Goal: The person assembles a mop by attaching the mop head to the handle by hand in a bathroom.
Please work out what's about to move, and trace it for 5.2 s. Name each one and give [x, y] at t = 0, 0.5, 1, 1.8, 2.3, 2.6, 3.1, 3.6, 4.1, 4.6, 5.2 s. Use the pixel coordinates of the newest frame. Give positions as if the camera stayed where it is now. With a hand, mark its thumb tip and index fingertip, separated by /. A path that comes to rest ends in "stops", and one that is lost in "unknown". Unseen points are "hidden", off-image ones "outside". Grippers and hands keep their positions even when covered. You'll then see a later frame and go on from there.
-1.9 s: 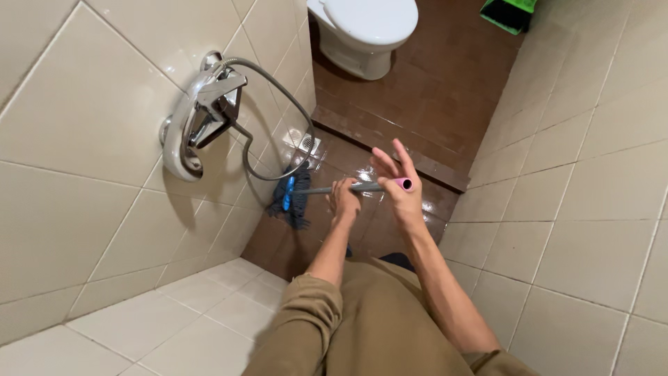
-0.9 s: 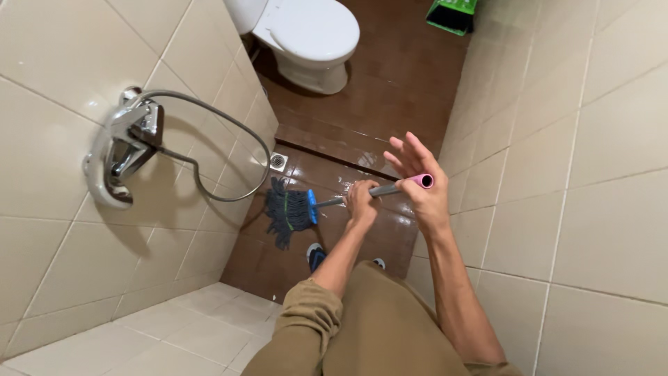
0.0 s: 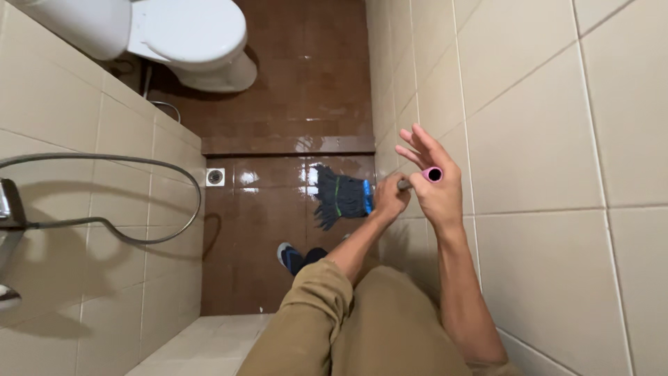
string mop with grey handle: [371, 192] [377, 193] [350, 196] [264, 205] [221, 218] [205, 221] [188, 228] [187, 230] [202, 233] [221, 231] [258, 216]
left hand: [405, 186]/[409, 178] [408, 189]/[406, 186] [388, 191]/[395, 182] [307, 194]/[308, 184] [259, 203]/[263, 194] [249, 204]/[249, 193] [237, 206]/[229, 191] [239, 208]/[229, 193] [252, 215]/[242, 201] [268, 208]/[260, 195] [302, 187]/[295, 174]
right hand: [416, 176]/[415, 126] [405, 182]/[405, 153] [416, 168]/[420, 137] [310, 162]/[308, 130] [249, 174]/[247, 145] [223, 171]/[223, 140] [189, 179]/[188, 142] [190, 185]/[189, 149] [214, 197]/[210, 164] [247, 186]/[242, 154] [280, 178]/[270, 140]

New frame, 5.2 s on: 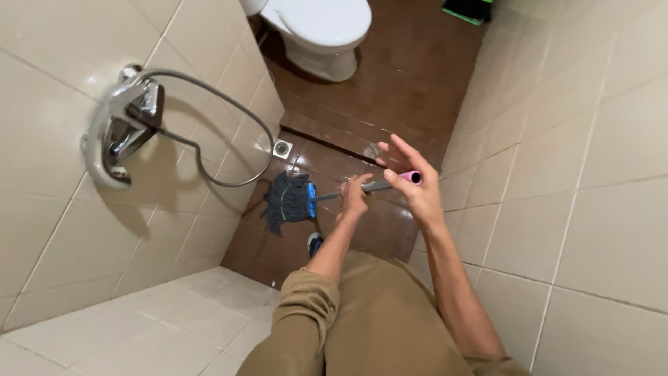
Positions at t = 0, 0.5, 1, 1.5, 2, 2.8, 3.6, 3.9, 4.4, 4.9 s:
string mop with grey handle: [330, 196] [371, 208] [429, 229] [460, 247] [452, 245] [442, 241] [381, 213] [359, 202] [323, 182] [285, 158]
left hand: [370, 190]/[369, 175] [409, 204]/[411, 196] [456, 234]/[466, 226] [485, 260]/[491, 256] [474, 263]/[477, 251] [463, 254]/[472, 249] [405, 227]/[415, 220] [384, 219]/[390, 210] [358, 199]/[360, 189] [328, 169]/[331, 153]
right hand: [387, 174]/[394, 136] [441, 199]/[459, 160] [504, 239]/[541, 199] [524, 259]/[551, 227] [511, 259]/[522, 235] [522, 262]/[547, 236] [463, 240]/[483, 211] [440, 219]/[454, 188] [392, 187]/[401, 158] [331, 147]/[338, 118]

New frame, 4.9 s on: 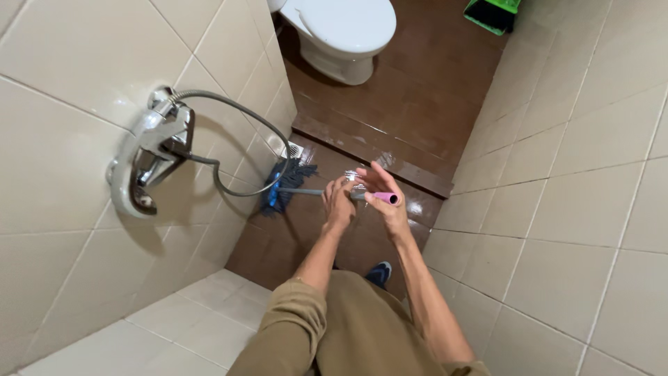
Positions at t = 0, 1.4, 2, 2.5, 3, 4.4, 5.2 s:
string mop with grey handle: [312, 192] [289, 186] [316, 208] [338, 223] [362, 225] [499, 279] [487, 288]
left hand: [351, 198]/[356, 182] [335, 185]/[339, 174] [358, 215]/[359, 194] [374, 222]/[372, 199] [391, 231]/[389, 208] [521, 293]/[524, 272] [516, 311]/[512, 297]
right hand: [366, 196]/[373, 162] [336, 181]/[347, 147] [377, 218]/[382, 190] [417, 233]/[422, 199] [458, 256]/[462, 220] [606, 310]/[632, 293] [609, 336]/[638, 320]

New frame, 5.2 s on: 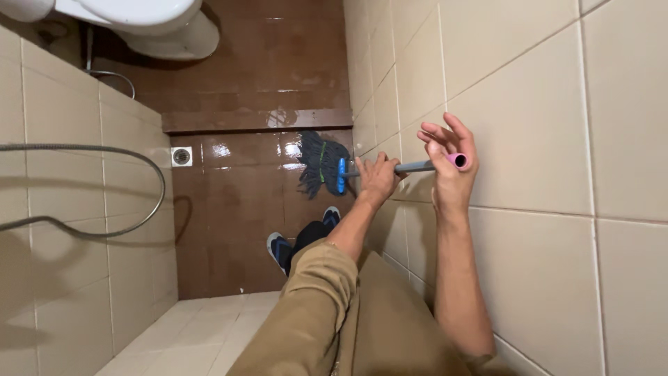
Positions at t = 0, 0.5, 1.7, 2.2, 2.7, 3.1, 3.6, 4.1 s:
string mop with grey handle: [357, 173] [327, 188] [193, 240] [172, 249] [170, 253] [182, 252] [221, 233] [281, 206]
left hand: [406, 176]/[399, 167] [380, 186]/[372, 177] [251, 213]/[243, 201] [221, 220]/[216, 211] [226, 224]/[221, 216] [236, 221]/[230, 213] [272, 202]/[265, 193] [335, 183]/[330, 171]
right hand: [432, 145]/[447, 116] [424, 157]/[440, 128] [232, 202]/[235, 158] [167, 229]/[160, 187] [180, 240]/[170, 201] [203, 231]/[195, 192] [259, 203]/[249, 160] [356, 187]/[357, 133]

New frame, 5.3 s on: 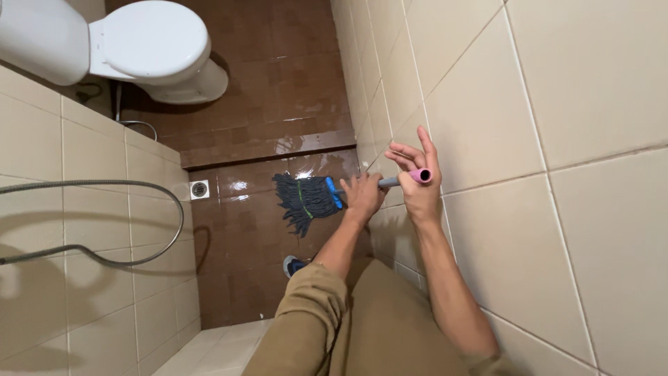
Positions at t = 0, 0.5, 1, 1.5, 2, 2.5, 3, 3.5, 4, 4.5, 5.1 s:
string mop with grey handle: [344, 190] [337, 199] [313, 212] [262, 229] [217, 251] [178, 261] [159, 268] [164, 265] [172, 261] [181, 255] [215, 218]
left hand: [387, 188]/[380, 181] [386, 182]/[379, 175] [360, 196]/[355, 186] [305, 214]/[301, 201] [260, 234]/[259, 226] [230, 236]/[226, 229] [212, 241]/[207, 234] [217, 236]/[213, 228] [224, 232]/[221, 224] [238, 227]/[232, 219] [273, 191]/[270, 184]
right hand: [404, 176]/[422, 130] [411, 166]/[423, 114] [386, 179]/[387, 135] [320, 198]/[311, 164] [263, 226]/[247, 201] [197, 237]/[181, 216] [157, 242]/[144, 224] [172, 229]/[157, 211] [177, 227]/[164, 204] [186, 209]/[182, 184] [237, 158]/[238, 129]

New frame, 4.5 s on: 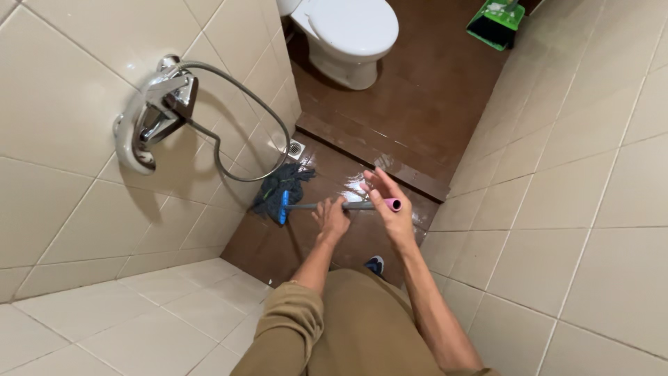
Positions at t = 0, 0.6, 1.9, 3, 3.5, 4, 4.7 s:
string mop with grey handle: [310, 207] [365, 205] [447, 228] [445, 230] [452, 235] [404, 215] [334, 176]
left hand: [347, 212]/[346, 202] [403, 212]/[405, 204] [477, 235]/[485, 222] [476, 245]/[482, 232] [473, 254]/[495, 242] [424, 231]/[445, 207] [358, 191]/[368, 176]
right hand: [374, 192]/[378, 169] [458, 194]/[467, 170] [548, 212]/[576, 186] [554, 238]/[556, 221] [553, 265]/[584, 231] [491, 242]/[516, 204] [400, 194]/[402, 154]

